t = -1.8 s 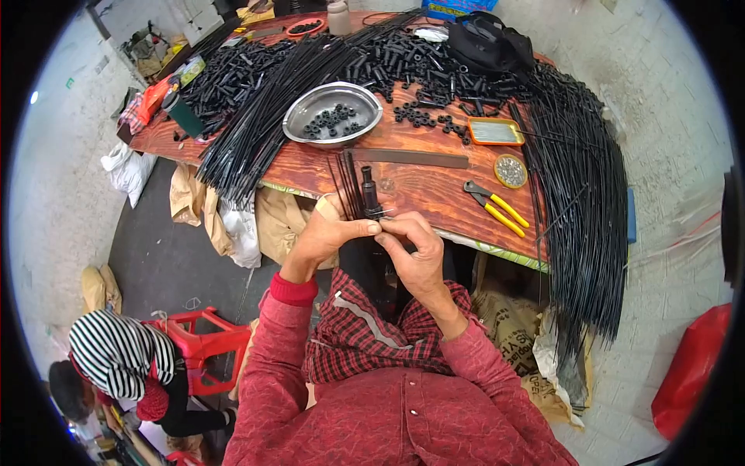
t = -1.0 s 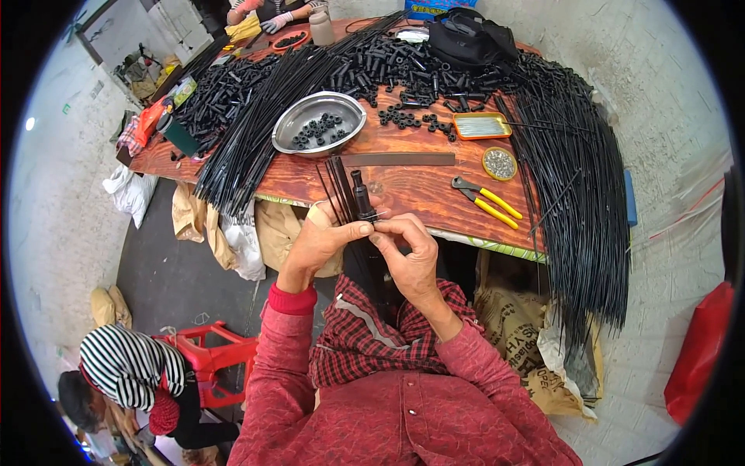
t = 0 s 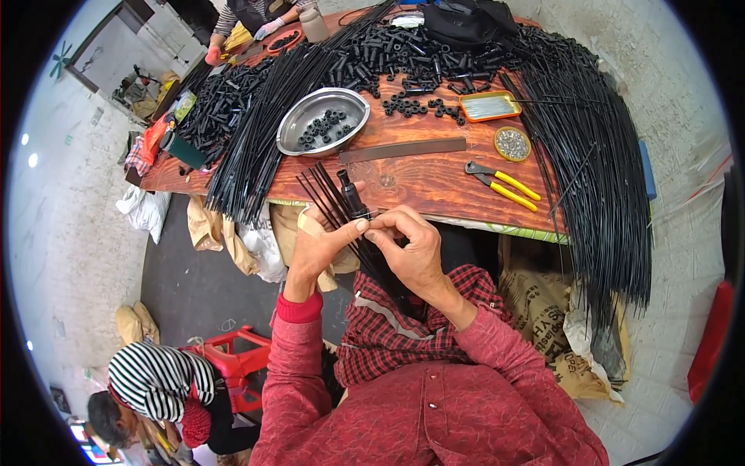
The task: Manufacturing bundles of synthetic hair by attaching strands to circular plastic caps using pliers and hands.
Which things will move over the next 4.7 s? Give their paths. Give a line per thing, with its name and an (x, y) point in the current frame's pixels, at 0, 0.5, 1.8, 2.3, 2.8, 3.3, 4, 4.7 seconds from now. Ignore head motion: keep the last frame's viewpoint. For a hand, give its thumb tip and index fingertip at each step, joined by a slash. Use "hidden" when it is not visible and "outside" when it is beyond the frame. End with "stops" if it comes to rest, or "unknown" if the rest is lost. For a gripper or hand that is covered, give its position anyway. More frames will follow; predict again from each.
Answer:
bundle of black rods wired to a plastic cap: (352, 218) (345, 230) (341, 233) (346, 232) (354, 226) (356, 228) (365, 223) (368, 224)
left hand: (367, 222)/(364, 195) (359, 236)/(358, 209) (352, 241)/(353, 213) (354, 240)/(354, 209) (365, 226)/(365, 200) (363, 233)/(362, 200) (377, 227)/(373, 199) (386, 230)/(381, 204)
right hand: (371, 231)/(377, 224) (369, 246)/(378, 235) (361, 233)/(358, 238) (373, 229)/(343, 250) (379, 230)/(371, 235) (375, 235)/(380, 235) (383, 230)/(386, 237) (387, 238)/(391, 238)

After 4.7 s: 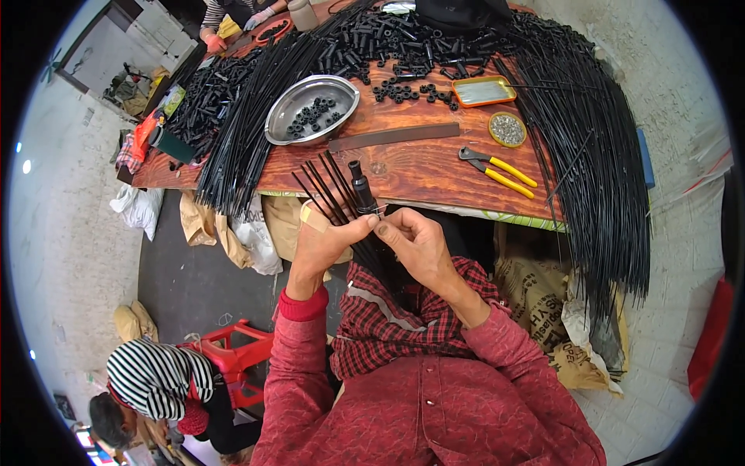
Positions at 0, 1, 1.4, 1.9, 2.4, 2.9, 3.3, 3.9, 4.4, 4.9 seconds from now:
yellow-handled pliers: (492, 169) (492, 169) (492, 169) (492, 169) (492, 169) (492, 169) (492, 169) (488, 167) (501, 156) (440, 206)
left hand: (376, 219)/(371, 193) (372, 226)/(368, 197) (371, 227)/(366, 198) (374, 223)/(369, 198) (381, 227)/(376, 200) (389, 222)/(380, 197) (388, 226)/(379, 202) (384, 233)/(377, 206) (389, 227)/(385, 203) (390, 223)/(389, 198)
right hand: (377, 228)/(382, 228) (383, 228)/(388, 214) (382, 227)/(388, 216) (399, 212)/(392, 216) (404, 226)/(405, 229) (396, 218)/(397, 205) (398, 218)/(400, 211) (500, 188)/(509, 175) (505, 165)/(515, 164) (463, 218)/(448, 200)

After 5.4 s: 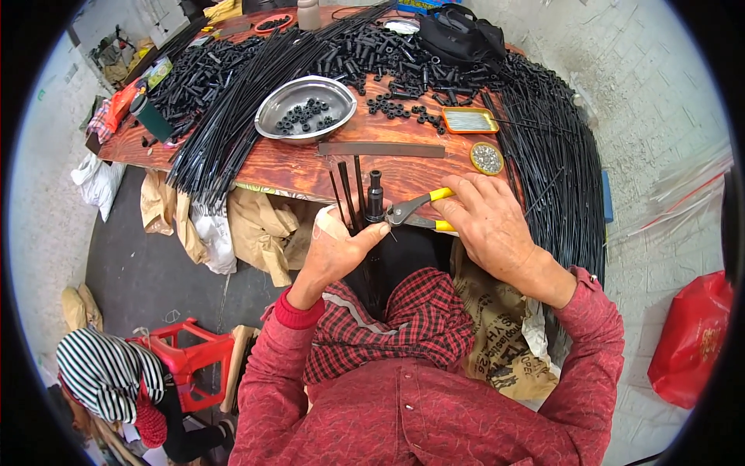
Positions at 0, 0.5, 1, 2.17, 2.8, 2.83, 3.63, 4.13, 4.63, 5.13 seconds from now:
bundle of black rods wired to a plastic cap: (365, 223) (358, 226) (350, 239) stops
yellow-handled pliers: (435, 210) (431, 218) (425, 237) (424, 245) (423, 238) (423, 239) (419, 247) (423, 245) (417, 246) (402, 216)
left hand: (385, 228)/(383, 210) (377, 234)/(378, 215) (374, 246)/(370, 224) (366, 246)/(366, 217) (367, 245)/(368, 217) (367, 245)/(368, 217) (370, 249)/(373, 221) (363, 252)/(365, 217) stops
right hand: (455, 220)/(445, 201) (437, 236)/(456, 215) (421, 256)/(443, 245) (443, 267)/(445, 234) (443, 266)/(450, 226) (443, 266)/(451, 227) (441, 263)/(448, 239) (427, 268)/(428, 285) (424, 266)/(419, 265) (377, 253)/(382, 235)

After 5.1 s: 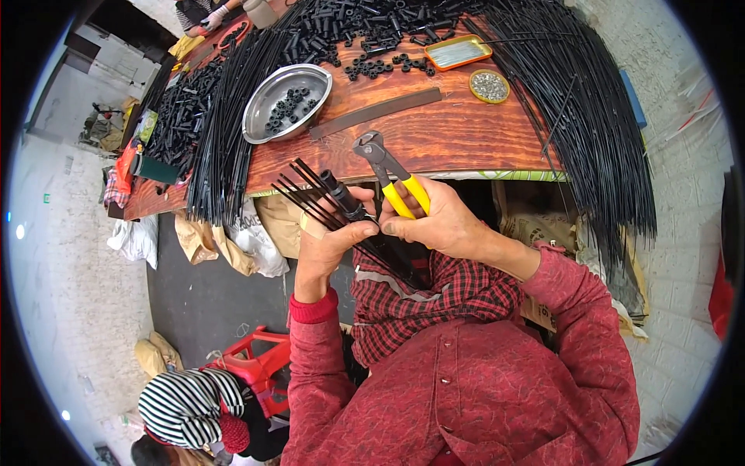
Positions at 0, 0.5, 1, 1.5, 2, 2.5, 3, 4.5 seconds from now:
bundle of black rods wired to a plastic cap: (350, 219) (350, 217) (354, 217) (355, 217) (364, 227) (364, 226) (368, 217) (370, 218)
yellow-handled pliers: (396, 182) (428, 214) (427, 214) (426, 214) (445, 237) (445, 241) (448, 223) (446, 224)
left hand: (377, 230)/(366, 191) (374, 224)/(362, 183) (379, 225)/(371, 191) (380, 227)/(373, 193) (390, 245)/(387, 215) (391, 246)/(390, 213) (396, 229)/(396, 195) (394, 231)/(398, 200)
right hand: (386, 226)/(388, 205) (438, 228)/(431, 230) (442, 230)/(419, 212) (442, 222)/(429, 209) (459, 281)/(463, 256) (464, 219)/(474, 278) (471, 238)/(478, 219) (468, 242)/(453, 243)

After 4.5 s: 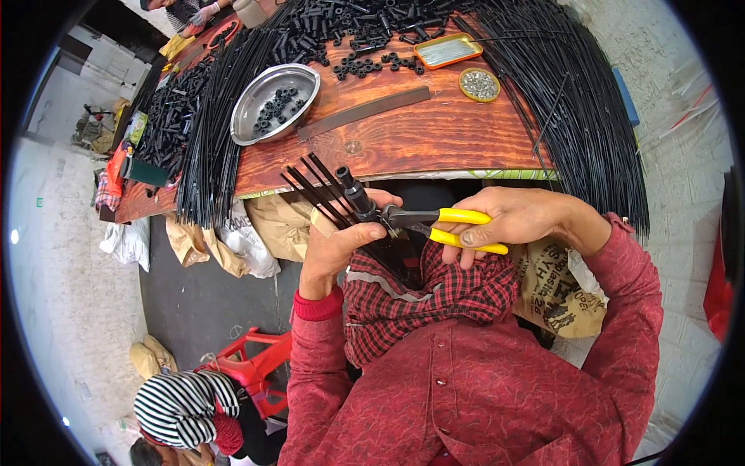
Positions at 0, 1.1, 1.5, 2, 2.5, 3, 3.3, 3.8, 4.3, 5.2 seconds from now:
bundle of black rods wired to a plastic cap: (359, 219) (353, 221) (349, 214) (349, 197) (355, 199) (355, 197) (354, 195) (347, 196) (343, 194) (345, 184)
yellow-handled pliers: (435, 225) (430, 228) (423, 229) (433, 208) (429, 211) (430, 204) (427, 205) (415, 213) (447, 123) (465, 78)
left hand: (383, 232)/(387, 200) (373, 237)/(379, 198) (368, 228)/(373, 191) (357, 202)/(366, 178) (363, 204)/(369, 182) (367, 202)/(371, 180) (365, 200)/(375, 180) (350, 201)/(364, 184) (345, 192)/(354, 174) (349, 182)/(360, 168)
right hand: (459, 242)/(443, 244) (440, 235)/(446, 259) (432, 236)/(445, 261) (443, 221)/(437, 228) (444, 222)/(435, 230) (444, 212)/(440, 227) (439, 212)/(436, 232) (419, 220)/(427, 243) (440, 151)/(447, 149) (476, 88)/(475, 84)

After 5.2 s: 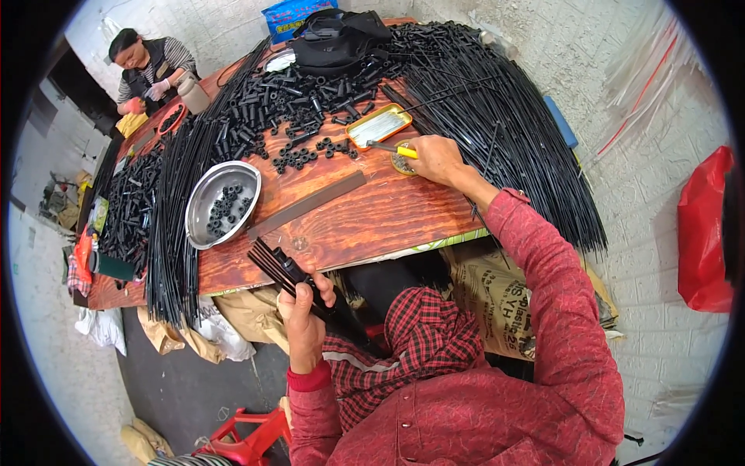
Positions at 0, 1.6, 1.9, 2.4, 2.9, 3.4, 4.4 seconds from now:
bundle of black rods wired to a plastic cap: (298, 287) (320, 290) (319, 292) (311, 290) (319, 295) (317, 290) (315, 290)
yellow-handled pliers: (399, 150) (370, 300) (370, 310) (362, 298) (356, 258) (354, 254) (385, 281)
left hand: (301, 286)/(309, 268) (342, 286)/(332, 269) (348, 293)/(335, 274) (341, 290)/(329, 270) (329, 299)/(331, 269) (330, 294)/(331, 267) (313, 295)/(331, 267)
right hand: (411, 159)/(410, 155) (361, 287)/(351, 283) (366, 291)/(354, 289) (361, 288)/(357, 280) (342, 280)/(341, 284) (337, 278)/(334, 276) (389, 297)/(394, 298)

